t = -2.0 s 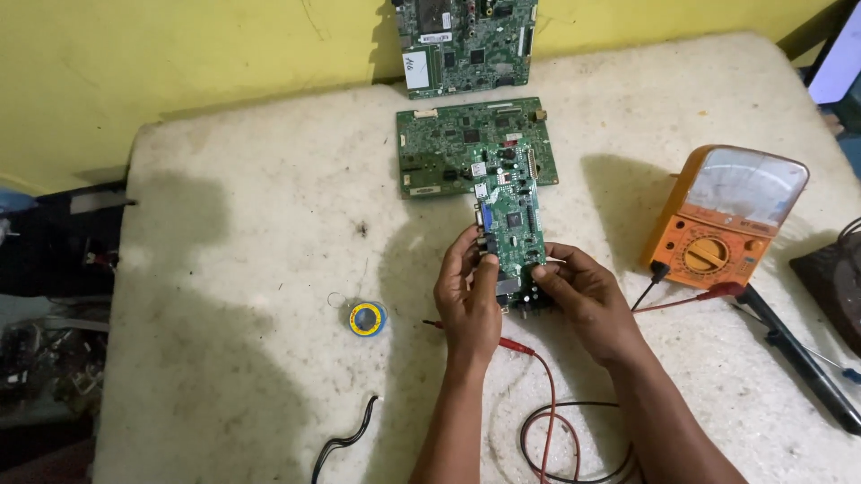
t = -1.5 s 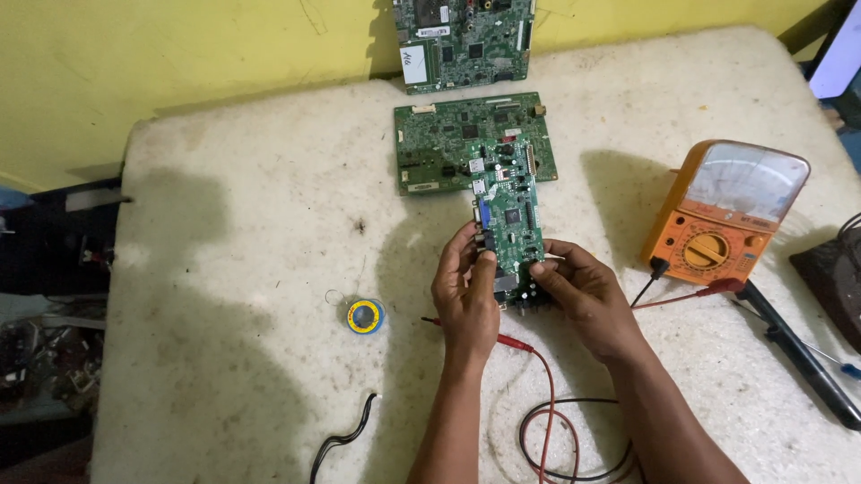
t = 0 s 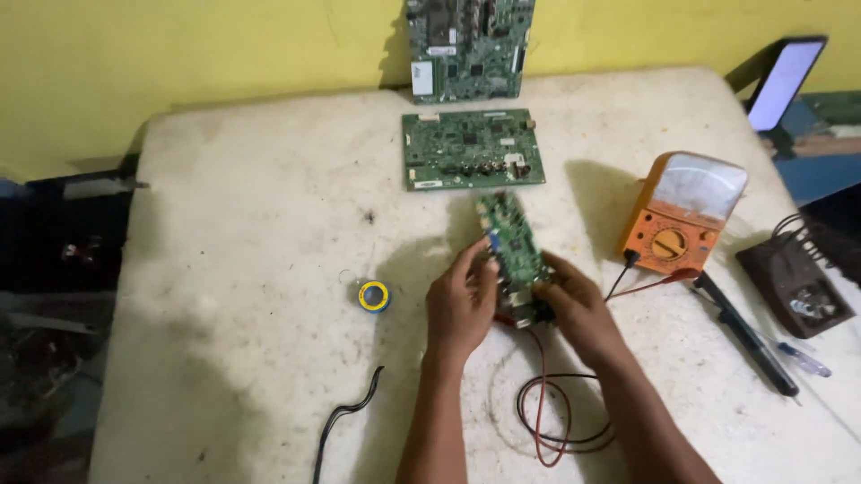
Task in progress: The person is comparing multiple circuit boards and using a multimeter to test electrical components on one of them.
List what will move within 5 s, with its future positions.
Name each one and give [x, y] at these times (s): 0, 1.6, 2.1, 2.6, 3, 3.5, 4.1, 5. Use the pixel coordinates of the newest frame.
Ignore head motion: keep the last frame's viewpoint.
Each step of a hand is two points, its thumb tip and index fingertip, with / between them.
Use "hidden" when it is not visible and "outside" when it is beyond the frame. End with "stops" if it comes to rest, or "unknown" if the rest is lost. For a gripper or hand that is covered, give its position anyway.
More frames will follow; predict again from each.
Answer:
narrow green circuit board with blue VGA port: [514, 258] [487, 282] [488, 279] [492, 236] [483, 223] stops
green circuit board with white label: [468, 47] [485, 69] [809, 459] [676, 452] [624, 384] [505, 280] [503, 285] [485, 275]
left hand: [492, 260]/[486, 237] [478, 320]/[467, 312] [493, 304]/[474, 283] [465, 221]/[471, 211] [468, 307]/[473, 276] [432, 301]/[420, 277] [443, 272]/[428, 245] [422, 260]/[406, 239]
right hand: [535, 289]/[536, 255] [566, 38]/[583, 23] outside/[842, 434] outside/[724, 468] [691, 411]/[688, 395] [568, 281]/[571, 266] [567, 275]/[566, 254] [554, 294]/[551, 263]

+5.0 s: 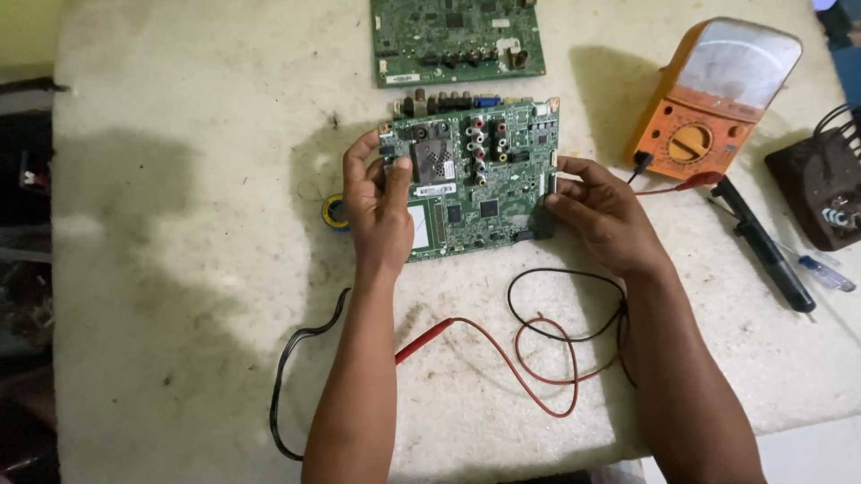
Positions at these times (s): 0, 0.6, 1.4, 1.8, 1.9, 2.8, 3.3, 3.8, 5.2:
green circuit board with white label: [472, 181] [473, 182] [476, 182] [475, 185] [475, 184] [476, 219] stops
left hand: [397, 164]/[379, 138] [402, 164]/[384, 140] [388, 178]/[383, 140] [389, 182]/[388, 144] [391, 181]/[388, 143] [423, 186]/[408, 154] stops
right hand: [553, 203]/[551, 168] [553, 202]/[548, 169] [555, 205]/[552, 171] [554, 204]/[552, 172] [554, 202]/[552, 171] [550, 224]/[540, 195] stops

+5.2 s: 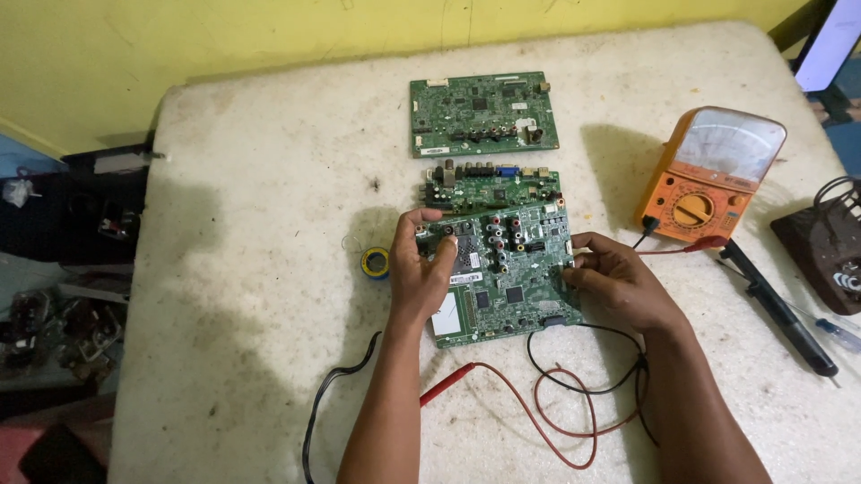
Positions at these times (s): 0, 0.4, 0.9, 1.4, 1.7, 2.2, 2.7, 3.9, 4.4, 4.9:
green circuit board with white label: [498, 273] [499, 273] [499, 272] [499, 273] [499, 272] [506, 277] [558, 239] [637, 142] [645, 140] [644, 139]
large rectangular green circuit board: [483, 114] [483, 114] [483, 114] [483, 114] [483, 114] [483, 114] [492, 109] [442, 238] [448, 213] [448, 215]
left hand: [453, 245]/[442, 219] [452, 245]/[441, 218] [451, 246]/[441, 220] [453, 244]/[442, 219] [452, 245]/[441, 219] [455, 244]/[440, 217] [468, 129]/[397, 107] [390, 204]/[393, 211] [394, 191]/[405, 195] [389, 203]/[395, 182]
right hand: [568, 279]/[559, 254] [568, 278]/[560, 253] [569, 277]/[559, 254] [570, 278]/[560, 254] [568, 277]/[556, 252] [569, 272]/[560, 254] [631, 243]/[627, 223] [630, 226]/[640, 258] [626, 226]/[644, 269] [631, 221]/[642, 250]

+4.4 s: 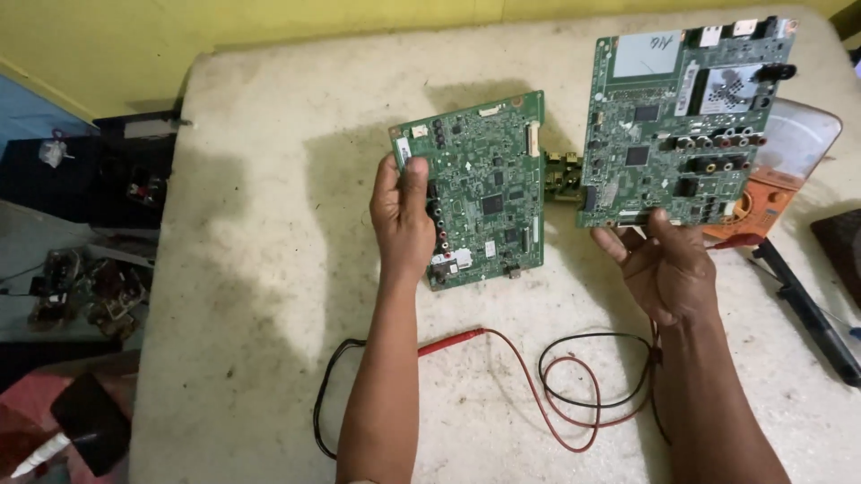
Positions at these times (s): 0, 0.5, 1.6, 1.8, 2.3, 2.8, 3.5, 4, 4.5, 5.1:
green circuit board with white label: [683, 126] [682, 125] [661, 126] [650, 133] [651, 131] [650, 131] [636, 137] [629, 141] stops
left hand: [418, 166]/[428, 171] [411, 179]/[418, 159] [421, 178]/[423, 163] [419, 181]/[416, 162] [422, 178]/[418, 155] [420, 181]/[414, 159] stops
right hand: [654, 216]/[670, 261] [660, 211]/[669, 242] [655, 215]/[651, 203] [649, 221]/[646, 211] [652, 216]/[644, 226] [653, 217]/[650, 214] [639, 222]/[648, 254] [638, 218]/[648, 256] [638, 220]/[644, 250] [637, 220]/[641, 250]

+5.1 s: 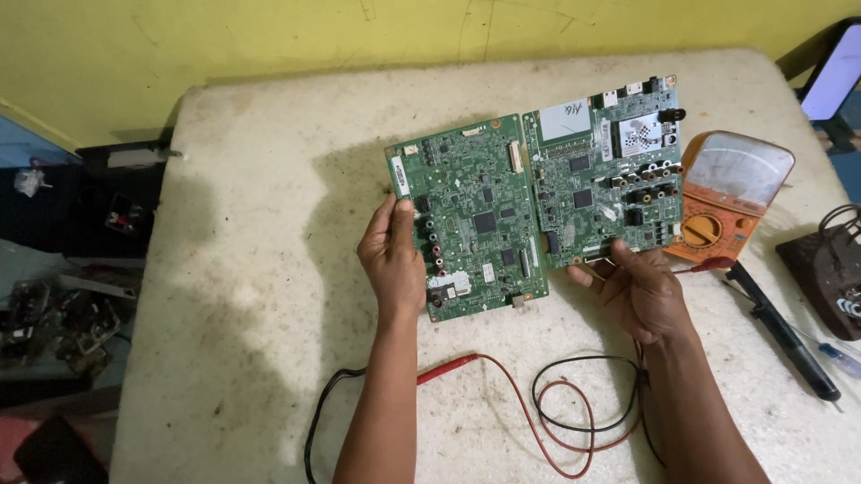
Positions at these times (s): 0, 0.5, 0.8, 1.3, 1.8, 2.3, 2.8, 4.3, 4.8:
green circuit board with white label: [604, 171] [604, 171] [606, 173] [606, 172] [607, 172] [599, 172] [597, 172] [520, 117] [512, 110]
large rectangular green circuit board: [470, 218] [470, 217] [468, 219] [469, 218] [468, 217] [455, 213] [452, 210] [394, 202] [396, 203]
left hand: [405, 207]/[400, 190] [403, 207]/[399, 191] [404, 206]/[398, 189] [404, 208]/[400, 192] [402, 206]/[398, 192] [392, 209]/[387, 193] [390, 207]/[383, 191] [327, 217]/[316, 206] [332, 216]/[326, 202]
right hand: [619, 245]/[624, 275] [620, 245]/[621, 270] [620, 248]/[616, 265] [621, 247]/[615, 263] [621, 250]/[617, 259] [619, 249]/[620, 276] [619, 249]/[619, 275] [575, 88]/[585, 78] [518, 225]/[520, 172]

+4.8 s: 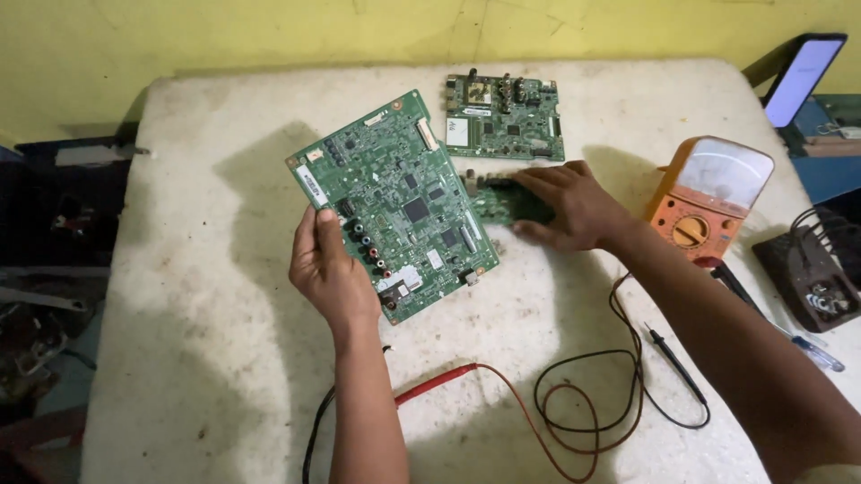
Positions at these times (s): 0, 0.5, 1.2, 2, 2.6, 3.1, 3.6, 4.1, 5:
narrow green circuit board with blue VGA port: [518, 199] [527, 184] [535, 174] [549, 189] stops
large rectangular green circuit board: [396, 206] [393, 204] [459, 239] [536, 332] [546, 351] stops
left hand: [328, 220]/[320, 204] [325, 220]/[317, 204] [396, 218]/[391, 206] [487, 420]/[475, 379] [462, 478]/[475, 460] [467, 389]/[468, 364] [477, 392]/[473, 374] [483, 389]/[474, 374] [485, 389]/[478, 372]
right hand: [516, 228]/[516, 174] [536, 212]/[534, 159] [549, 195]/[564, 148] [596, 360]/[610, 311] [550, 418]/[568, 363] [579, 399]/[576, 381] [584, 394]/[580, 376] [572, 398]/[574, 378] outside

